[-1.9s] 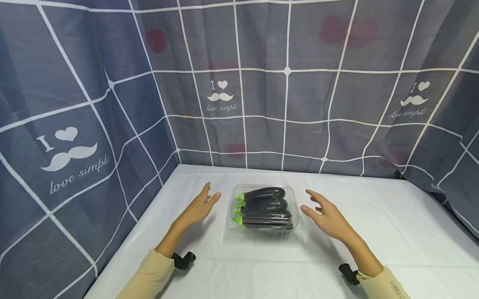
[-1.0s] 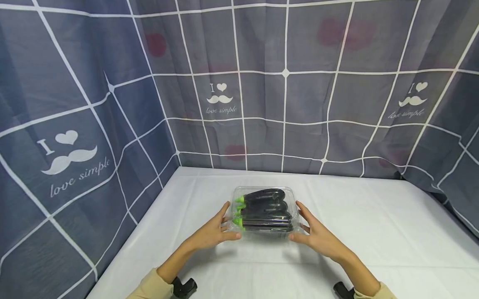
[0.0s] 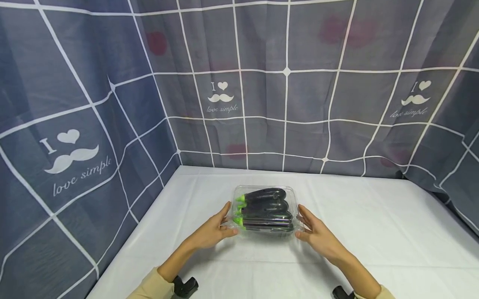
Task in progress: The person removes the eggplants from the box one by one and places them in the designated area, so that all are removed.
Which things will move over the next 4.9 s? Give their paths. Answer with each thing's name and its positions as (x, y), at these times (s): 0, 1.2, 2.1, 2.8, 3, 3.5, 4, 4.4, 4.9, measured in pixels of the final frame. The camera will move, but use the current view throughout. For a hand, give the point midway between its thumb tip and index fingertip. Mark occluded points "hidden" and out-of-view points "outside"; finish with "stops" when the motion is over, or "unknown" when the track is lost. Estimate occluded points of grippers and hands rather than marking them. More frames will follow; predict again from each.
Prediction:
left hand: (232, 216) (230, 214) (230, 215) (232, 209) (235, 207) (238, 209) stops
right hand: (296, 220) (298, 218) (298, 219) (297, 213) (294, 204) (275, 185) (266, 185) (264, 188) (262, 190)

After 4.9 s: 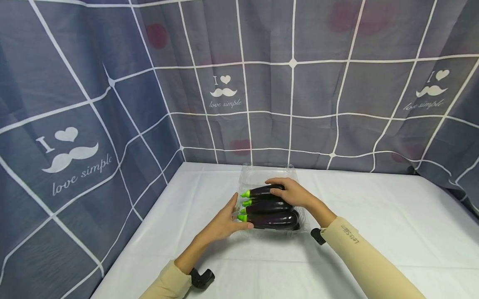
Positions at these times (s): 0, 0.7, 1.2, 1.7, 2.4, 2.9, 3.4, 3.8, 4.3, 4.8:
dark eggplant with green stem: (268, 191) (269, 191) (273, 183) (279, 181) (293, 184) (306, 189) (316, 197) (320, 205) (318, 215) (318, 220)
right hand: (267, 188) (269, 190) (271, 183) (277, 182) (288, 180) (300, 184) (312, 191) (314, 199) (312, 210) (311, 213)

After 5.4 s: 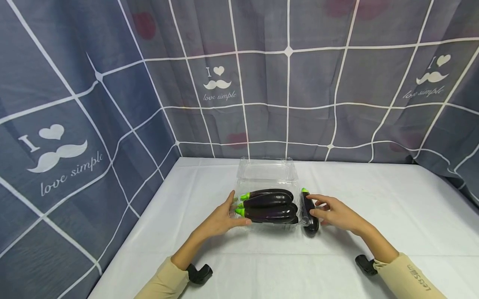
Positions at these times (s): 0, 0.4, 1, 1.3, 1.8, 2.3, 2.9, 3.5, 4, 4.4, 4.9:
right hand: (308, 206) (308, 206) (309, 207) (309, 207) (311, 207) (313, 205) (310, 196) (299, 197) (286, 195) (277, 193) (261, 192)

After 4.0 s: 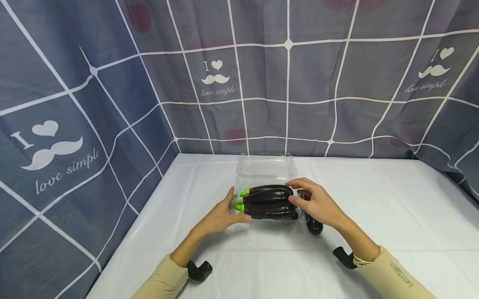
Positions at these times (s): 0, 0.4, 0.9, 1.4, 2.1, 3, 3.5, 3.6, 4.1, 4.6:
dark eggplant with green stem: (266, 195) (266, 195) (266, 195) (265, 195) (263, 193) (269, 182) (278, 178) (281, 179) (293, 187) (303, 192)
right hand: (286, 192) (276, 190) (260, 189) (255, 190) (256, 195) (263, 184) (271, 180) (272, 181) (282, 183) (294, 183)

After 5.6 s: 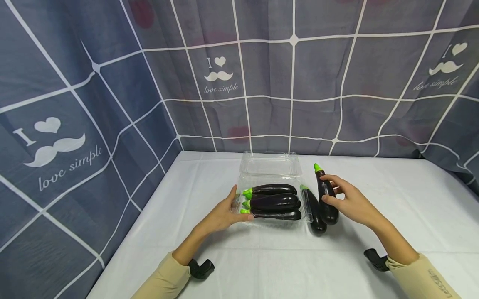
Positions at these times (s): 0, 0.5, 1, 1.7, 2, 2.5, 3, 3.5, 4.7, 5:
dark eggplant with green stem: (327, 196) (333, 204) (333, 209) (331, 212) (331, 213) (331, 213) (329, 209) stops
right hand: (322, 188) (327, 197) (327, 202) (327, 206) (327, 206) (327, 204) (327, 199) (323, 192) (278, 196) (267, 199)

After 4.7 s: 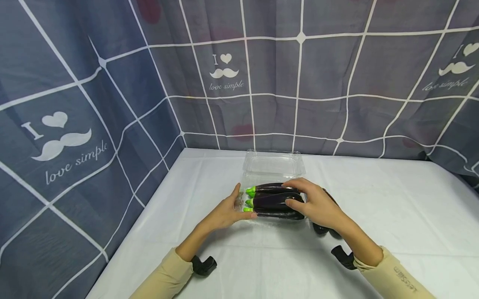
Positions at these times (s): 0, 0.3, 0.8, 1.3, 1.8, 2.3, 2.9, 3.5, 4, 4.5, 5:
purple eggplant with green stem: (277, 201) (277, 201) (277, 201) (276, 200) (274, 199) (275, 199) (277, 194) (284, 185) (285, 188) (295, 190) (305, 193)
right hand: (282, 195) (271, 198) (260, 193) (262, 192) (263, 199) (267, 201) (269, 193) (274, 183) (277, 183) (287, 182) (299, 183)

